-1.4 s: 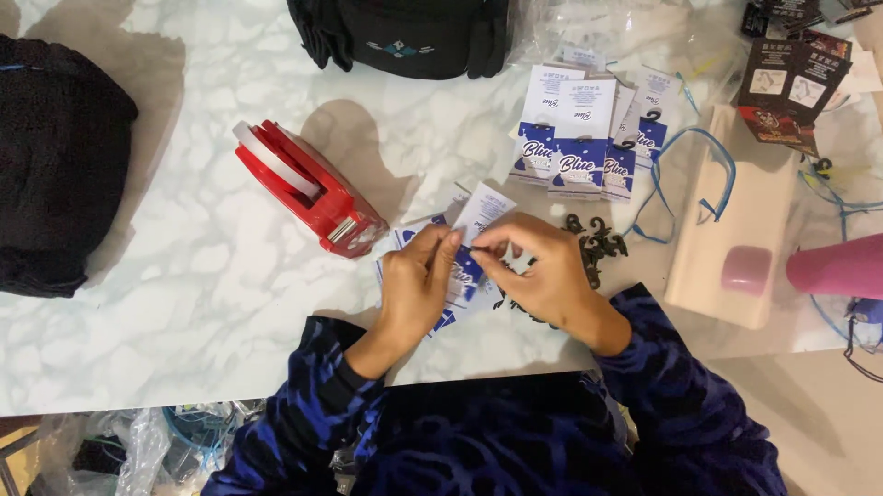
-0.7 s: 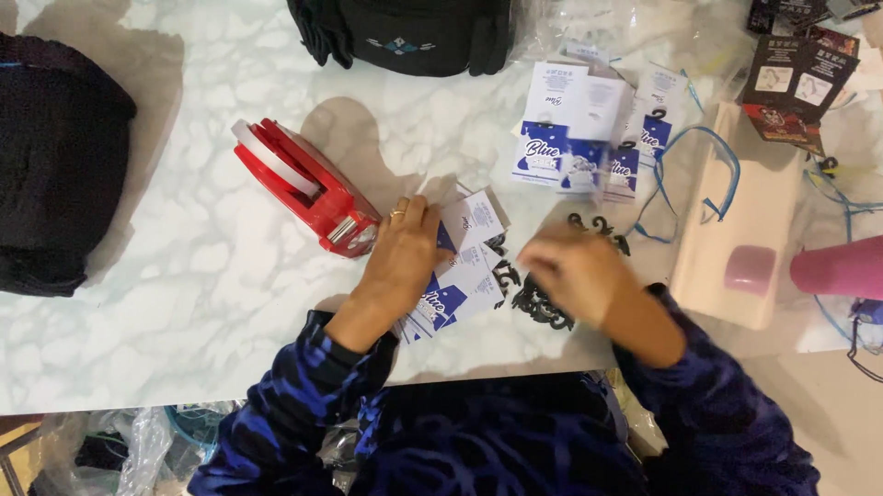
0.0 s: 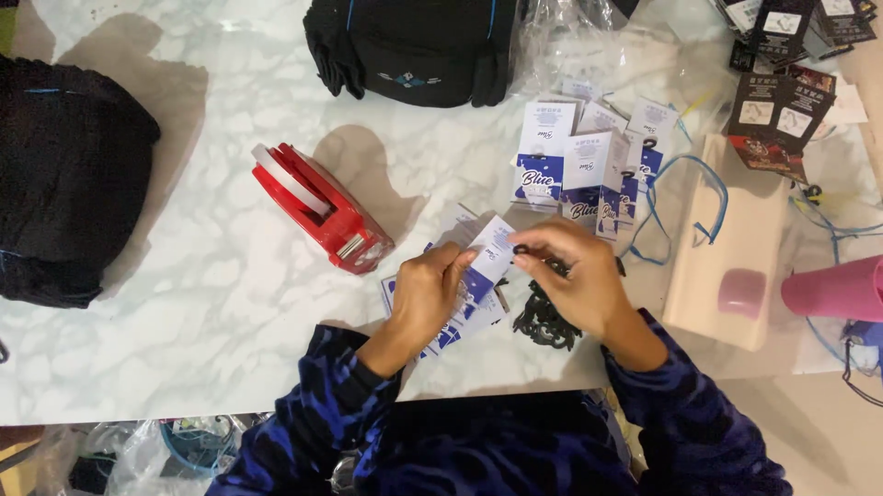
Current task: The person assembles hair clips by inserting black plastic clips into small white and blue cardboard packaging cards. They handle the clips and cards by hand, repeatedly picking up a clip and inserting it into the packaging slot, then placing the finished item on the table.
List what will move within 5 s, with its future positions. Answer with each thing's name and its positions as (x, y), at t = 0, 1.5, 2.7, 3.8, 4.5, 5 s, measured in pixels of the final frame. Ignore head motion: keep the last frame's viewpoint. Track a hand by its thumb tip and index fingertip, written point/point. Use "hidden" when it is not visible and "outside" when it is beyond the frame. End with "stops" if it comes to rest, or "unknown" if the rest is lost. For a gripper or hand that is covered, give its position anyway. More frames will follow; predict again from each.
white and blue card: (483, 262) (500, 254) (592, 150) stops
white and blue card: hidden hidden (477, 244) (482, 238) (483, 246) (607, 138)
black plastic hook clip: (524, 249) (489, 259) (602, 150) (602, 150) (602, 150) hidden
left hand: (474, 252)/(459, 272) (473, 262)/(479, 237) (460, 251)/(461, 256) (481, 258)/(486, 269) (484, 271)/(498, 278) (450, 306)/(426, 258)
right hand: (517, 258)/(511, 236) (508, 256)/(505, 246) (506, 247)/(506, 242) (486, 253)/(478, 254) (490, 267)/(495, 264) (586, 178)/(616, 152)

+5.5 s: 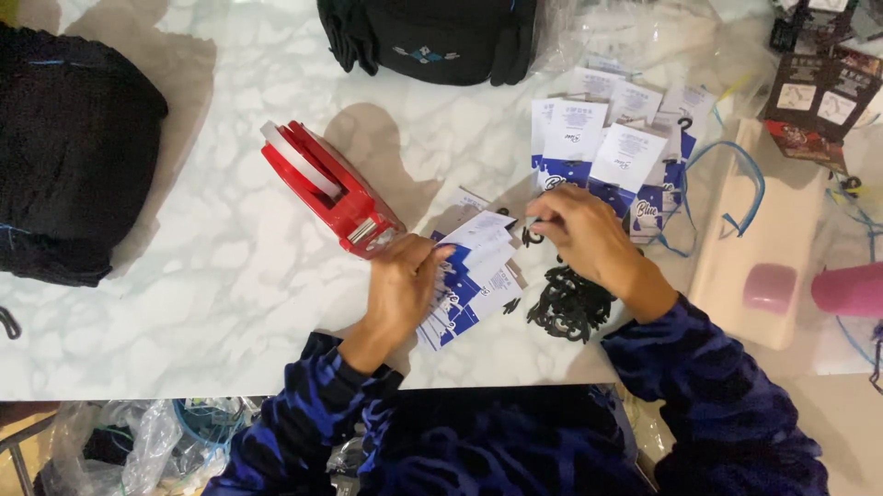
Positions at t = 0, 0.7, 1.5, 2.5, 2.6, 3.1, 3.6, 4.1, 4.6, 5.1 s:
white and blue card: (466, 251) (481, 235) (598, 155) (598, 155) (598, 155) (598, 155) hidden hidden hidden hidden
white and blue card: hidden hidden (462, 238) (496, 241) (498, 245) (512, 249) (598, 167) stops
white and blue card: hidden hidden hidden (522, 345) (522, 345) (522, 345) (480, 281) hidden hidden hidden
white and blue card: hidden hidden hidden hidden hidden hidden hidden (468, 241) (490, 258) (502, 265)
black plastic hook clip: (533, 234) (490, 251) hidden hidden hidden hidden hidden hidden hidden hidden
black plastic hook clip: hidden hidden (526, 246) (498, 247) (500, 248) (504, 254) hidden hidden hidden hidden
black plastic hook clip: hidden hidden hidden hidden hidden hidden hidden (563, 258) (525, 285) (508, 265)
left hand: (451, 251)/(437, 263) (472, 257)/(480, 258) (466, 270)/(445, 223) (481, 250)/(488, 247) (487, 253)/(496, 244) (491, 269)/(495, 253) (478, 304)/(455, 266) (460, 252)/(450, 244) (469, 270)/(474, 278) (480, 277)/(491, 278)
right hand: (535, 227)/(535, 215) (492, 247)/(487, 244) (532, 247)/(533, 239) (503, 244)/(497, 240) (505, 243)/(498, 240) (521, 242)/(518, 242) (525, 242)/(518, 234) (558, 281)/(555, 275) (526, 297)/(531, 293) (513, 270)/(501, 252)

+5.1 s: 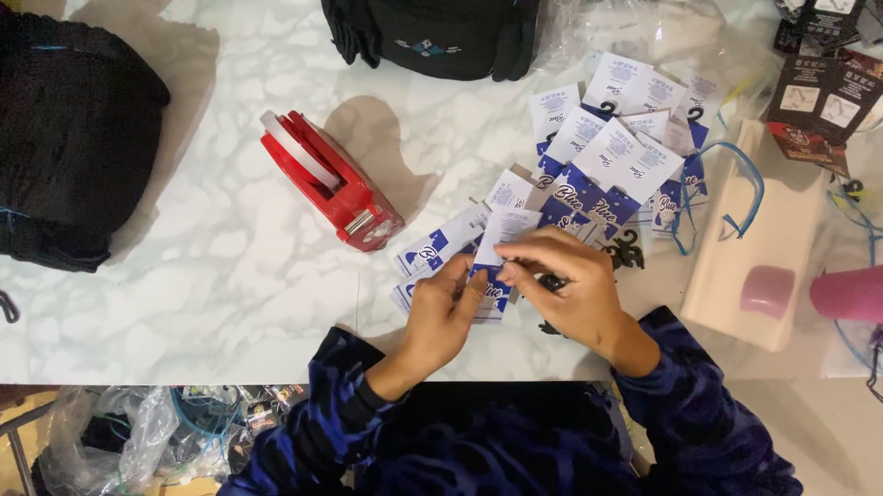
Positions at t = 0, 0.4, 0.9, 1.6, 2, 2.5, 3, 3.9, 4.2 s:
white and blue card: (499, 262) (507, 269) (589, 161) (589, 161) (589, 161) (589, 161) hidden hidden hidden
white and blue card: hidden hidden (463, 261) (477, 257) (486, 249) (503, 256) (585, 165) (664, 101) (664, 101)
black plastic hook clip: (505, 262) (494, 280) (589, 158) (589, 158) (589, 158) (589, 158) hidden hidden hidden
black plastic hook clip: hidden hidden (522, 283) (536, 244) (524, 250) (501, 269) (589, 163) (673, 93) (673, 93)
black plastic hook clip: hidden hidden hidden hidden hidden hidden hidden (541, 255) (522, 261)
left hand: (478, 274)/(489, 275) (491, 283)/(504, 276) (464, 295)/(445, 251) (477, 275)/(471, 260) (468, 266)/(477, 251) (489, 284)/(499, 260) (467, 275)/(453, 239) (453, 242)/(444, 238) (454, 248)/(453, 249)
right hand: (511, 266)/(499, 249) (502, 275)/(501, 278) (528, 278)/(526, 271) (525, 251)/(525, 242) (518, 248)/(514, 233) (504, 257)/(505, 263) (562, 202)/(567, 171) (540, 253)/(529, 250) (539, 260)/(523, 249)

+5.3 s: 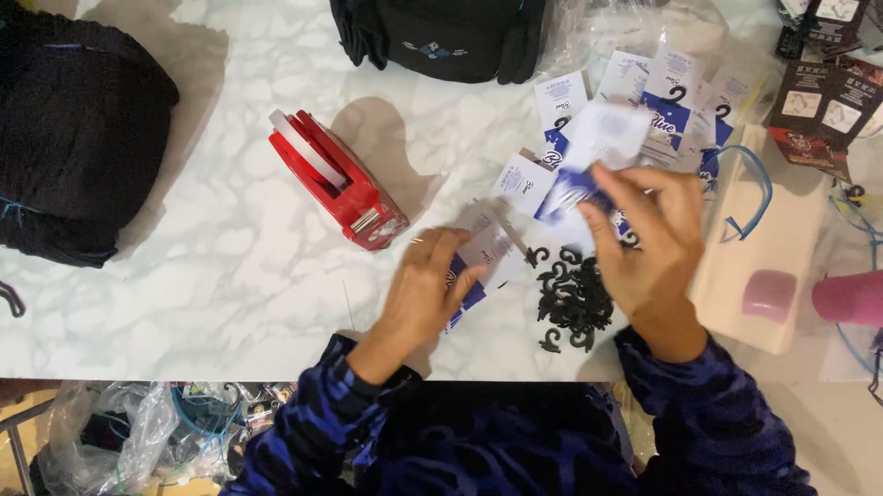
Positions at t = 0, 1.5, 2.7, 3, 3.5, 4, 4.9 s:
white and blue card: (593, 163) (612, 204) stops
white and blue card: (476, 262) (485, 254) (597, 113) stops
white and blue card: hidden hidden (465, 257) (456, 252) (488, 255) (498, 262) (564, 153)
black plastic hook clip: hidden (480, 261) (588, 106) stops
black plastic hook clip: hidden hidden (494, 269) (519, 269) (505, 259) (497, 266) (560, 148)
left hand: (483, 273)/(468, 238) (469, 253)/(483, 253) (453, 253)/(442, 247) (449, 251)/(441, 239) (475, 264)/(478, 278) (489, 276)/(499, 267) (441, 291)/(420, 270)
right hand: (577, 207)/(580, 193) (489, 259)/(482, 254) (483, 289)/(494, 263) (515, 281)/(516, 268) (510, 275)/(492, 260) (502, 262)/(499, 259) (520, 267)/(512, 255)

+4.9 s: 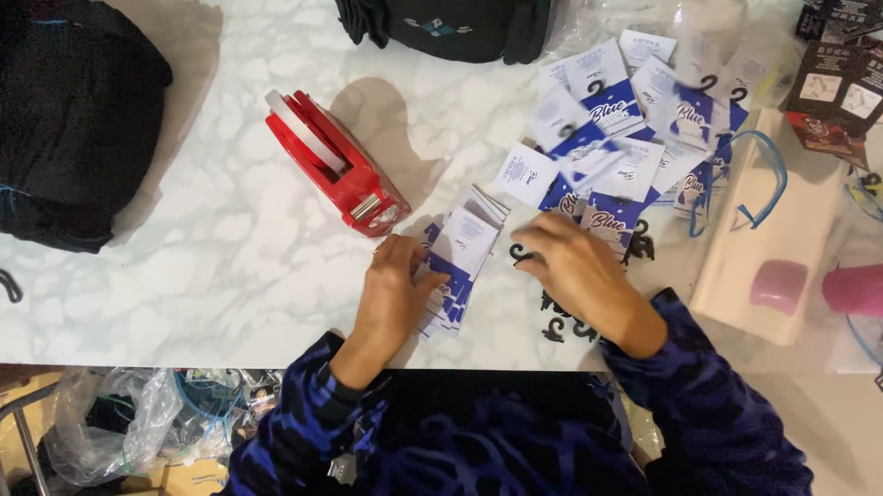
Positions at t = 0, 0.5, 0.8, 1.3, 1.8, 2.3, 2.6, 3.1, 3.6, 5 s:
white and blue card: (573, 138) (549, 133) stops
white and blue card: (457, 255) (468, 245) (477, 247) (487, 242) (602, 107) (607, 66) stops
white and blue card: hidden hidden hidden hidden (481, 244) (468, 227) (467, 223) (488, 242) (480, 239) (572, 142)
black plastic hook clip: (567, 132) (540, 131) stops
black plastic hook clip: (521, 252) (517, 241) (531, 224) (488, 250) (603, 101) (606, 66) (606, 66) (606, 66) (606, 66) hidden
black plastic hook clip: hidden hidden hidden hidden hidden (557, 265) (543, 261) (511, 244) (497, 251) hidden
left hand: (443, 280)/(421, 259) (452, 246)/(443, 244) (455, 243)/(449, 250) (475, 255)/(482, 255) (480, 259)/(459, 221) (453, 234)/(444, 230) (449, 231)/(445, 216) (482, 243)/(471, 245) (461, 244)/(458, 242) (503, 250)/(502, 257)
right hand: (524, 256)/(516, 244) (521, 250)/(513, 235) (530, 218)/(516, 213) (489, 245)/(487, 245) (585, 190)/(595, 163) (558, 282)/(555, 264) (543, 267)/(542, 256) (507, 241)/(498, 232) (489, 257)/(490, 245) (524, 251)/(524, 237)

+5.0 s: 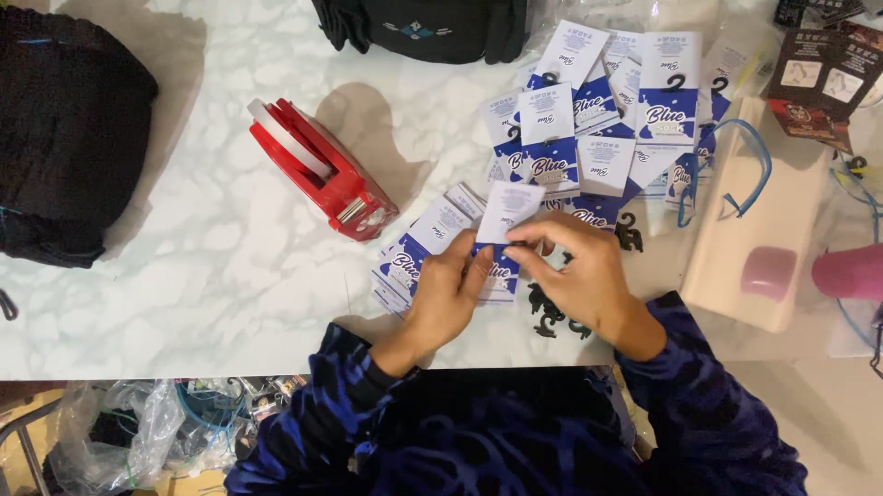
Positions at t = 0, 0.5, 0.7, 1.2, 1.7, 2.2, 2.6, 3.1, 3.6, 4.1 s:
white and blue card: (549, 141) (549, 141) (549, 141) (537, 126) hidden hidden hidden hidden hidden hidden
white and blue card: (502, 241) (503, 251) (504, 259) (582, 159) (568, 161) hidden hidden hidden hidden hidden
white and blue card: (425, 245) (425, 245) (425, 245) (441, 255) (459, 244) (454, 237) (482, 238) (514, 248) (597, 158) (619, 134)
white and blue card: hidden hidden hidden hidden hidden hidden hidden (439, 245) (466, 243) (457, 259)
black plastic hook clip: hidden hidden hidden hidden hidden hidden (580, 242) (511, 256) hidden hidden
left hand: (489, 249)/(489, 256) (494, 269)/(501, 258) (493, 273)/(503, 262) (440, 277)/(412, 227) (446, 237)/(438, 236) (450, 236)/(433, 226) (477, 234)/(474, 242) (498, 251)/(500, 268) (473, 249)/(466, 216) (445, 245)/(433, 245)
right hand: (508, 249)/(507, 236) (508, 245)/(504, 252) (504, 264)/(501, 264) (575, 177)/(563, 128) (604, 201)/(642, 196) (587, 188)/(579, 170) (571, 243)/(578, 233) (515, 257)/(510, 246) (587, 183)/(599, 168) (537, 254)/(538, 243)

